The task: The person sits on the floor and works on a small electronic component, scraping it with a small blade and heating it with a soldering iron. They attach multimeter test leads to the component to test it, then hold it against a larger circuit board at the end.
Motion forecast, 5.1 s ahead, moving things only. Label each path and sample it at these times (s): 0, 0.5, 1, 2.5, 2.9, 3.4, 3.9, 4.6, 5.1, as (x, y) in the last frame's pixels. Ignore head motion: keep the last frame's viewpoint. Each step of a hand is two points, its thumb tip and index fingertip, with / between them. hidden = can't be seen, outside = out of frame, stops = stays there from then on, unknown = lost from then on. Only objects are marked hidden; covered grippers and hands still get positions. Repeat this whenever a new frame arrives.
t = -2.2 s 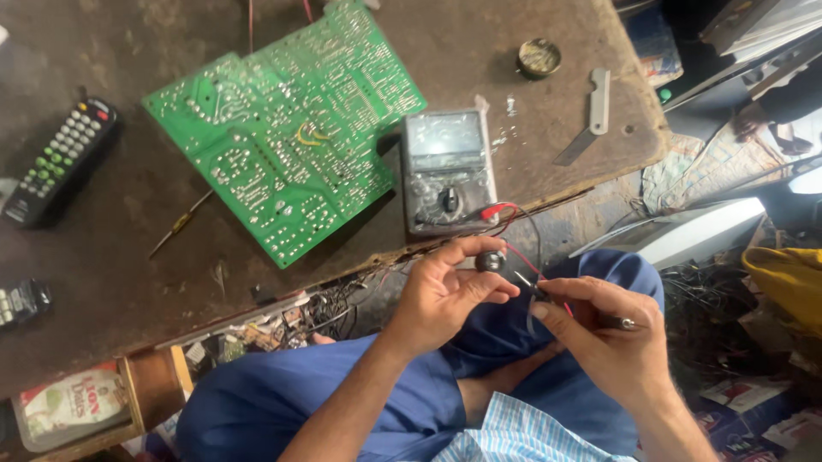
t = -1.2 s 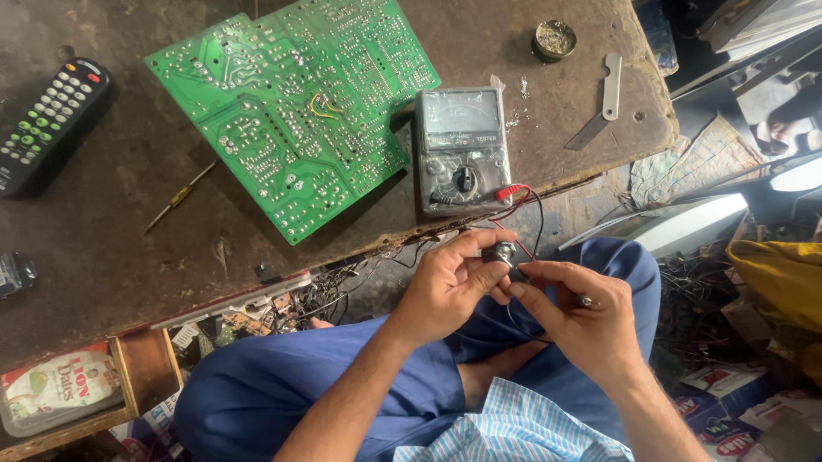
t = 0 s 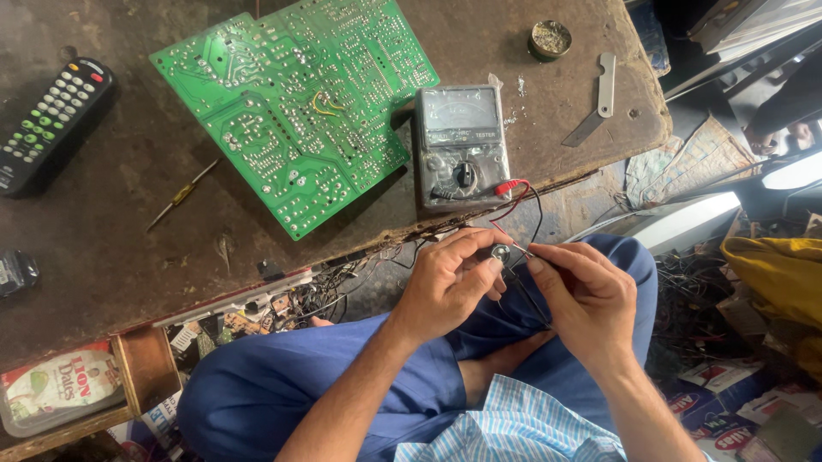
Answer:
small round black component: (497, 253) (487, 248) (477, 242) stops
test probe with black lead: (507, 272) (498, 266) (488, 258) (488, 260) (495, 262) stops
test probe with red lead: (536, 258) (514, 256) (503, 249) (513, 243) (542, 233) (517, 252) (508, 255) stops
left hand: (495, 264)/(509, 244) (483, 260)/(496, 238) (472, 254)/(485, 229) (475, 253)/(486, 230) (470, 252)/(484, 229) (473, 255)/(485, 235) stops
right hand: (534, 263)/(534, 249) (512, 264)/(510, 247) (500, 260)/(497, 241) (504, 264)/(506, 246) (547, 244)/(554, 219) (513, 261)/(512, 240) (509, 271)/(505, 249) stops

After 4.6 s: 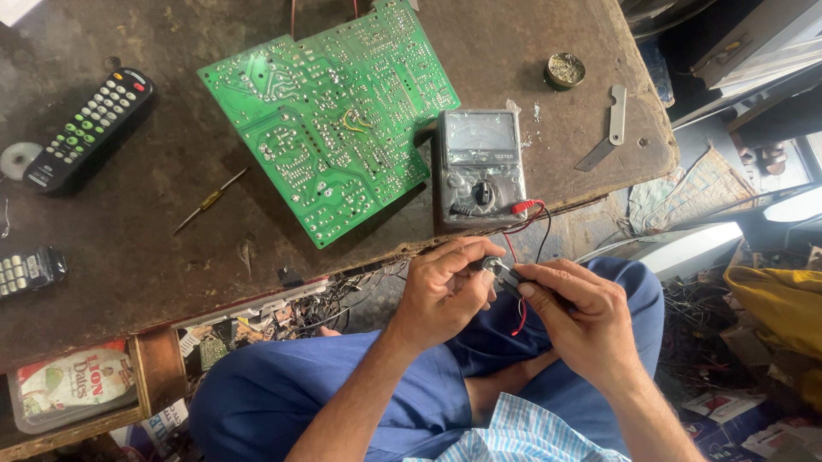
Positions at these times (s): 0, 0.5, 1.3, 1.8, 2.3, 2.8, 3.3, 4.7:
small round black component: (489, 264) (490, 264) (490, 256) (515, 273) (507, 260) (506, 256) (509, 257) (499, 256)
test probe with black lead: (509, 285) (509, 285) (561, 301) (601, 310) (591, 304) (595, 307) (594, 306) (567, 314)
test probe with red lead: (521, 276) (520, 277) (530, 284) (550, 281) (549, 276) (551, 278) (549, 275) (510, 292)
left hand: (486, 274)/(500, 255) (485, 272)/(499, 255) (498, 273)/(500, 239) (508, 277)/(506, 259) (509, 278)/(507, 241) (510, 276)/(512, 242) (508, 276)/(509, 237) (501, 276)/(502, 241)
right hand: (522, 291)/(519, 269) (525, 293)/(523, 273) (531, 297)/(535, 280) (556, 292)/(541, 284) (556, 287)/(541, 286) (558, 288)/(543, 284) (557, 287)/(543, 283) (504, 302)/(511, 298)

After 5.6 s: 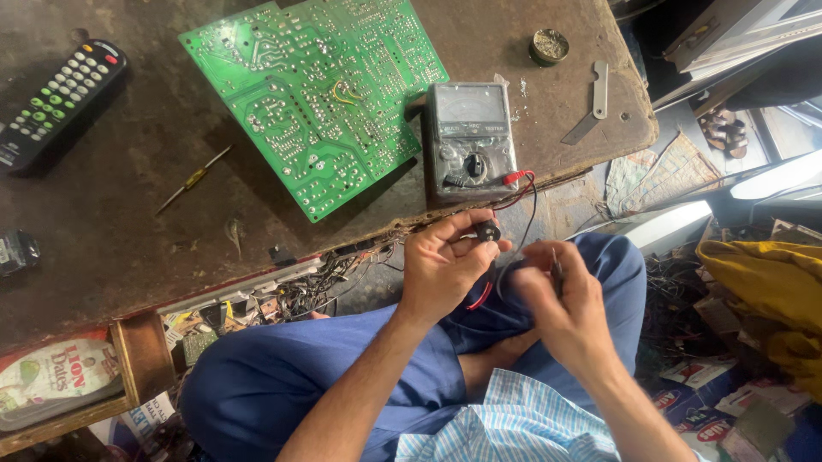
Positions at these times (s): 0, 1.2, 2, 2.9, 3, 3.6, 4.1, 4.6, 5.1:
test probe with black lead: (556, 273) (518, 256) (537, 284) (550, 292) (551, 292) (555, 289) (559, 286) (565, 282) (573, 286)
test probe with red lead: (493, 267) hidden (488, 267) (496, 277) (496, 277) (501, 273) (508, 268) (515, 262) (516, 264)
right hand: (525, 271)/(526, 253) (519, 267)/(512, 242) (486, 287)/(494, 273) (492, 285)/(491, 290) (493, 285)/(492, 292) (495, 282)/(497, 284) (505, 275)/(510, 267) (511, 274)/(518, 259) (514, 276)/(521, 269)

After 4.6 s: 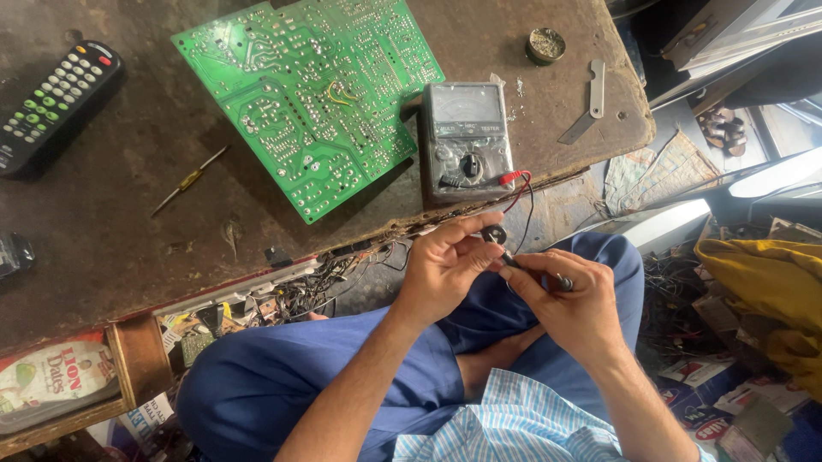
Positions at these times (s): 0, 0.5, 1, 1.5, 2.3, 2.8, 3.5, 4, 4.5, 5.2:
test probe with black lead: (561, 282) (569, 286) (559, 285) (541, 288) (528, 293) (541, 257) (538, 243) (518, 249) (509, 255) (512, 258)
test probe with red lead: (511, 262) (513, 264) (505, 261) (498, 270) (486, 278) hidden hidden hidden hidden hidden
right hand: (508, 274)/(514, 259) (511, 276)/(518, 269) (504, 273)/(507, 274) (493, 278)/(498, 284) (484, 284)/(484, 298) (531, 263)/(516, 250) (538, 254)/(537, 235) (520, 258)/(520, 243) (511, 263)/(508, 244) (514, 261)/(513, 246)

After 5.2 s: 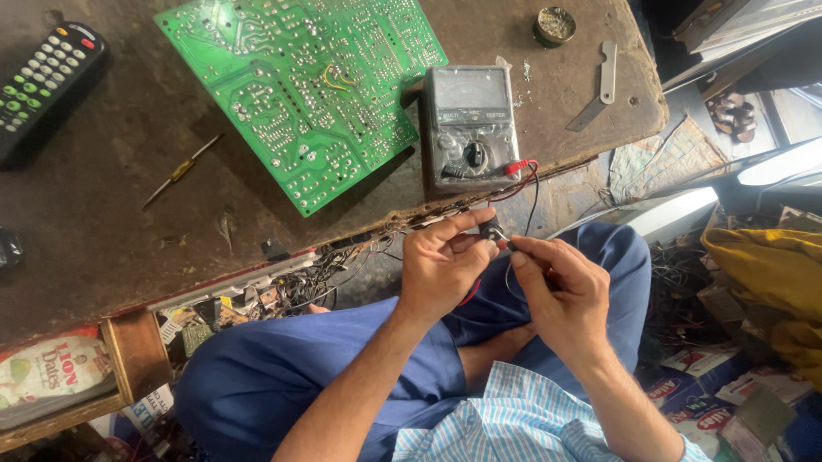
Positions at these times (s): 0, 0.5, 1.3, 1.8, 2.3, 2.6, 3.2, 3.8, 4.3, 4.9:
small round black component: (491, 230) (482, 226) (495, 255) (506, 258) (513, 262) (514, 266) (519, 271) (513, 273) (508, 273) (507, 271)
test probe with black lead: (516, 250) (514, 277) (557, 259) (552, 257) (552, 255) (549, 256) (550, 260) (547, 262) (546, 261) (559, 250)
left hand: (487, 243)/(491, 213) (482, 239)/(485, 210) (498, 272)/(492, 240) (513, 276)/(503, 242) (518, 279)/(510, 245) (517, 282)/(509, 249) (523, 285)/(518, 255) (519, 287)/(510, 257) (514, 286)/(504, 257) (512, 289)/(503, 257)
right hand: (519, 253)/(517, 239) (520, 292)/(513, 277) (543, 306)/(540, 292) (537, 296)/(532, 284) (540, 292)/(536, 277) (539, 290)/(534, 275) (534, 294)/(539, 275) (532, 294)/(538, 276) (529, 293)/(535, 278) (544, 281)/(541, 267)

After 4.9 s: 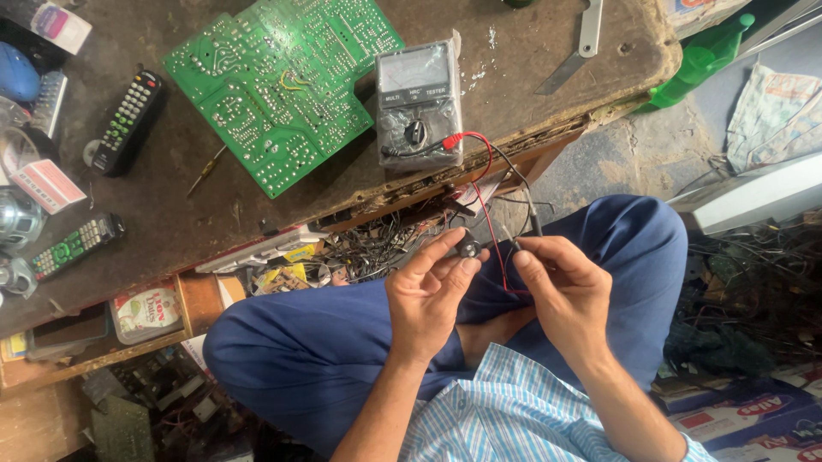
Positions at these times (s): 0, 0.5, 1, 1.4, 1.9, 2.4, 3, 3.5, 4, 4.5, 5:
small round black component: (467, 246) (467, 251) (457, 251) (460, 255) (457, 256) (465, 263) (466, 265) (463, 258) (463, 261) (454, 247) (457, 240)
test probe with black lead: (536, 225) (507, 240) (501, 244) (496, 248) (498, 246) (500, 245) (499, 245) (525, 231) (502, 248) (513, 244) (503, 246)
test probe with red lead: (516, 250) (498, 267) (491, 271) (486, 272) (486, 271) (491, 273) (499, 274) (509, 259) (497, 276) (494, 271) (482, 271)
left hand: (472, 264)/(465, 231) (473, 269)/(461, 234) (468, 271)/(449, 230) (469, 270)/(451, 231) (469, 269)/(453, 235) (477, 275)/(467, 244) (476, 280)/(472, 251) (468, 272)/(469, 241) (468, 276)/(465, 238) (459, 262)/(454, 230) (461, 260)/(453, 226)
right hand: (517, 258)/(516, 243) (492, 273)/(498, 258) (487, 278)/(489, 266) (488, 277)/(482, 273) (485, 276)/(483, 271) (487, 277)/(492, 267) (487, 275)/(495, 259) (512, 262)/(513, 252) (488, 283)/(493, 265) (488, 280)/(497, 264) (474, 284)/(484, 264)

